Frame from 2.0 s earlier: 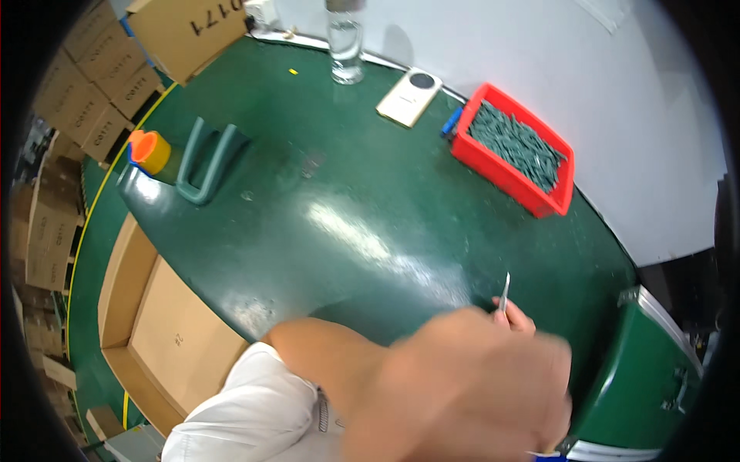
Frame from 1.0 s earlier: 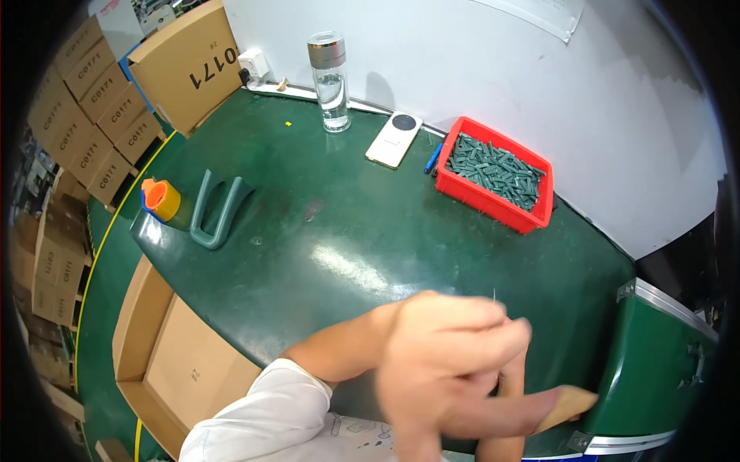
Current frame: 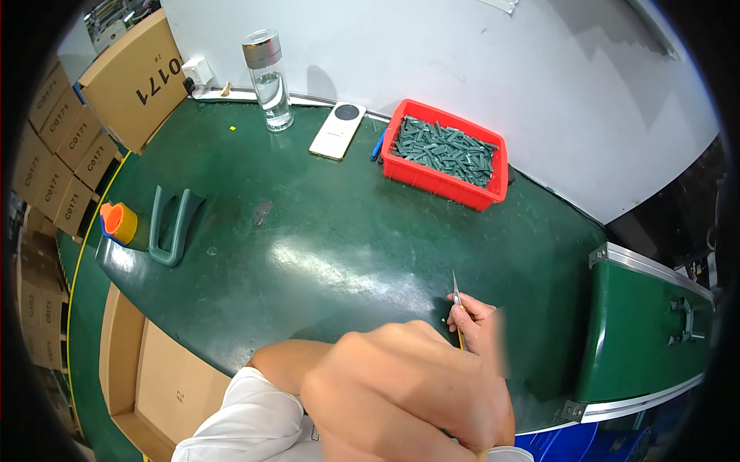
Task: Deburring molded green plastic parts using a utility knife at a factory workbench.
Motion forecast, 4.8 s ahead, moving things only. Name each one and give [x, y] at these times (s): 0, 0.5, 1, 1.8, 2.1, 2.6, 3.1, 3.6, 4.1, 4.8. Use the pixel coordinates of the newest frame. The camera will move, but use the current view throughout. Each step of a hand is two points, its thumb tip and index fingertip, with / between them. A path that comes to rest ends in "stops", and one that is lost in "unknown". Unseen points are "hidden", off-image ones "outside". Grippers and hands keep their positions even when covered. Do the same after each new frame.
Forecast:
left hand: outside/[433, 447] outside outside/[501, 461] [471, 443]/[443, 446] outside outside outside outside outside outside/[491, 456]

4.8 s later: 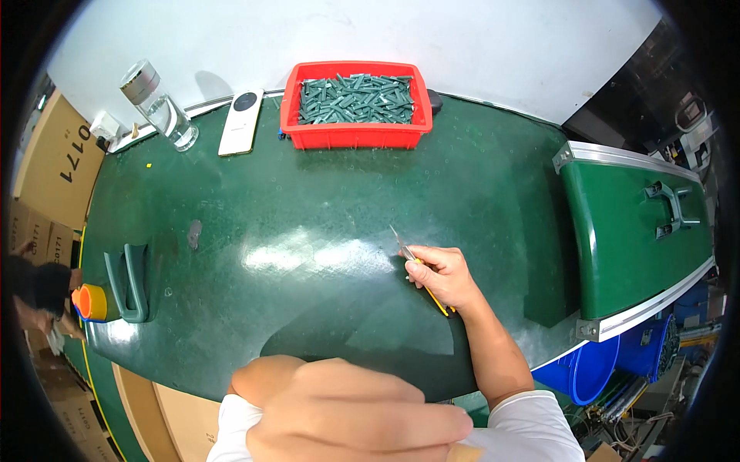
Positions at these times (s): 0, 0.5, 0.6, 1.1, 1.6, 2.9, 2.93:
left hand: outside outside outside outside outside [349, 375]/[319, 387] [344, 364]/[320, 379]

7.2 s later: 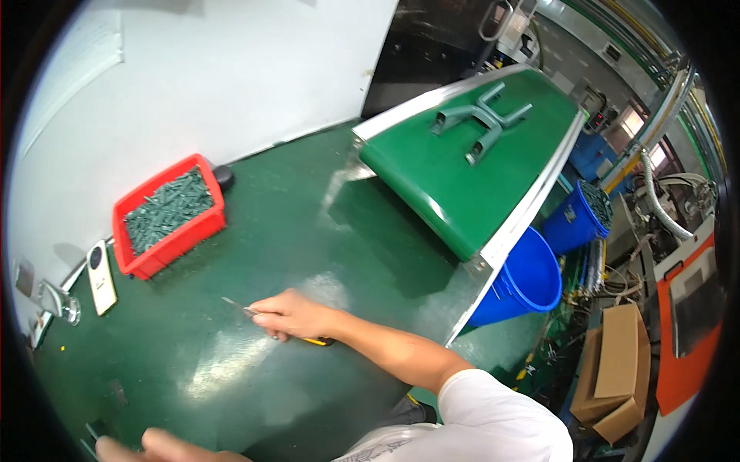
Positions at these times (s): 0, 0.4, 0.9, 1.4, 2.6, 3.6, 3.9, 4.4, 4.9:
yellow utility knife: [283, 327] [382, 218] [482, 155] [386, 176] [241, 268] [240, 258] [270, 325] [346, 331] [231, 277]
green U-shaped plastic part: [471, 129] [471, 129] [460, 117] [290, 246] [124, 305] [160, 305] [170, 309] [84, 354] [131, 330]
right hand: [258, 321]/[255, 321] [367, 231]/[354, 211] [473, 161]/[459, 138] [352, 192]/[342, 163] [214, 277]/[198, 249] [208, 285]/[206, 271] [221, 298]/[222, 287] [324, 295]/[306, 279] [204, 286]/[202, 292]

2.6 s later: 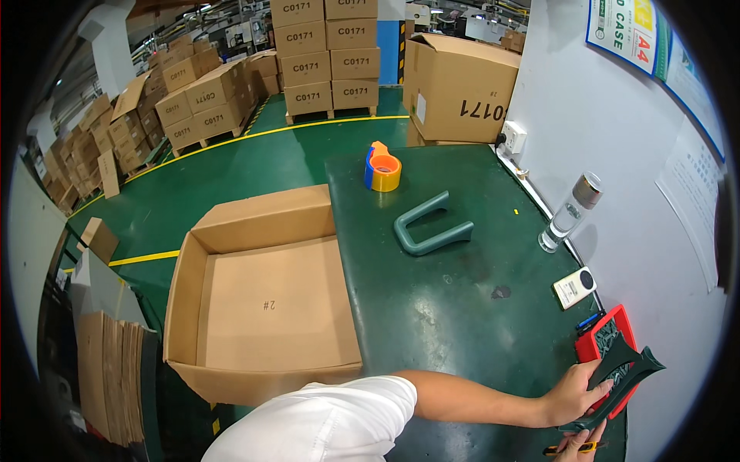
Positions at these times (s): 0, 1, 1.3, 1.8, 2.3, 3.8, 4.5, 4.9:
yellow utility knife: [582, 447] [591, 449] outside hidden [584, 446] [579, 443] [581, 454] [576, 453]
green U-shaped plastic part: [613, 383] [615, 428] [613, 436] [622, 373] [618, 415] [654, 371] [646, 350] [642, 360]
left hand: [611, 380]/[613, 380] [592, 448]/[591, 426] [579, 450]/[589, 428] [605, 355]/[594, 360] [602, 390]/[611, 381] [578, 417]/[591, 395] [581, 413]/[601, 383] [575, 419]/[598, 391]
right hand: [583, 428]/[601, 413] [582, 425]/[587, 420] [570, 434]/[574, 432] unknown

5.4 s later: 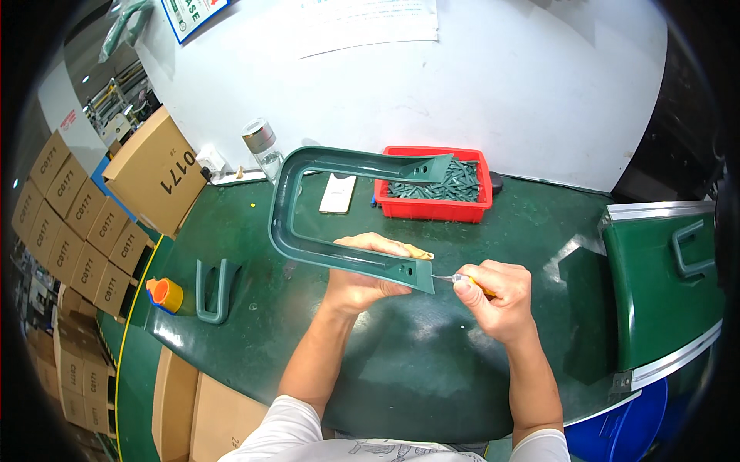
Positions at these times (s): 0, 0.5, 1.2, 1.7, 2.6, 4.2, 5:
yellow utility knife: [472, 284] [480, 271] [457, 304] [478, 274] [497, 242] [515, 278] [504, 273]
green U-shaped plastic part: [341, 215] [350, 212] [352, 210] [351, 209] [367, 220] [378, 229] [379, 232]
left hand: [411, 292]/[406, 255] [415, 296]/[411, 255] [412, 296]/[412, 256] [408, 269]/[404, 234] [413, 312]/[418, 267] [397, 338]/[414, 299] [396, 342]/[415, 302]
right hand: [454, 282]/[463, 282] [475, 268]/[468, 279] [454, 296]/[460, 325] [459, 281]/[463, 265] [490, 244]/[495, 236] [514, 239]/[499, 270] unknown

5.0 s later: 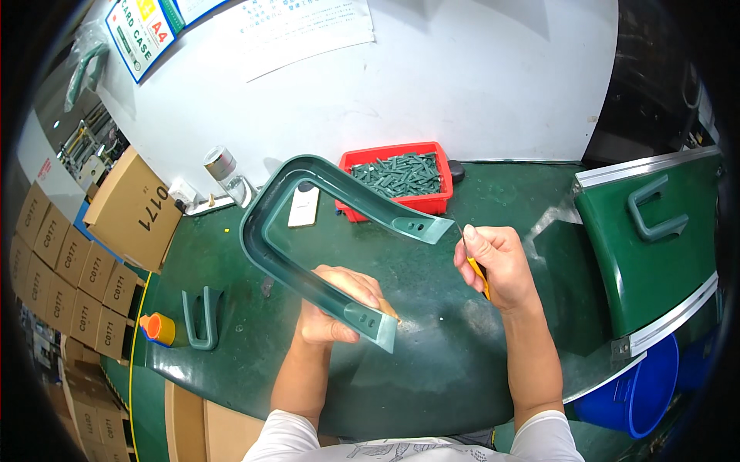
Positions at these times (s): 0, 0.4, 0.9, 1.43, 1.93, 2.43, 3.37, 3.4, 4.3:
yellow utility knife: [464, 261] [459, 260] [486, 260] [460, 236] [478, 231] [502, 256] hidden hidden [616, 237]
green U-shaped plastic part: [326, 240] [323, 226] [233, 241] [271, 249] [357, 279] [165, 391] outside outside hidden
green U-shaped plastic part: [653, 209] [653, 209] [653, 209] [653, 209] [653, 209] hidden hidden hidden [620, 207]
left hand: [358, 344]/[373, 302] [374, 309]/[376, 273] [284, 240]/[315, 225] [309, 240]/[339, 241] [385, 312]/[364, 313] [204, 386]/[211, 401] [228, 457]/[229, 461] [223, 461]/outside [360, 260]/[366, 254]

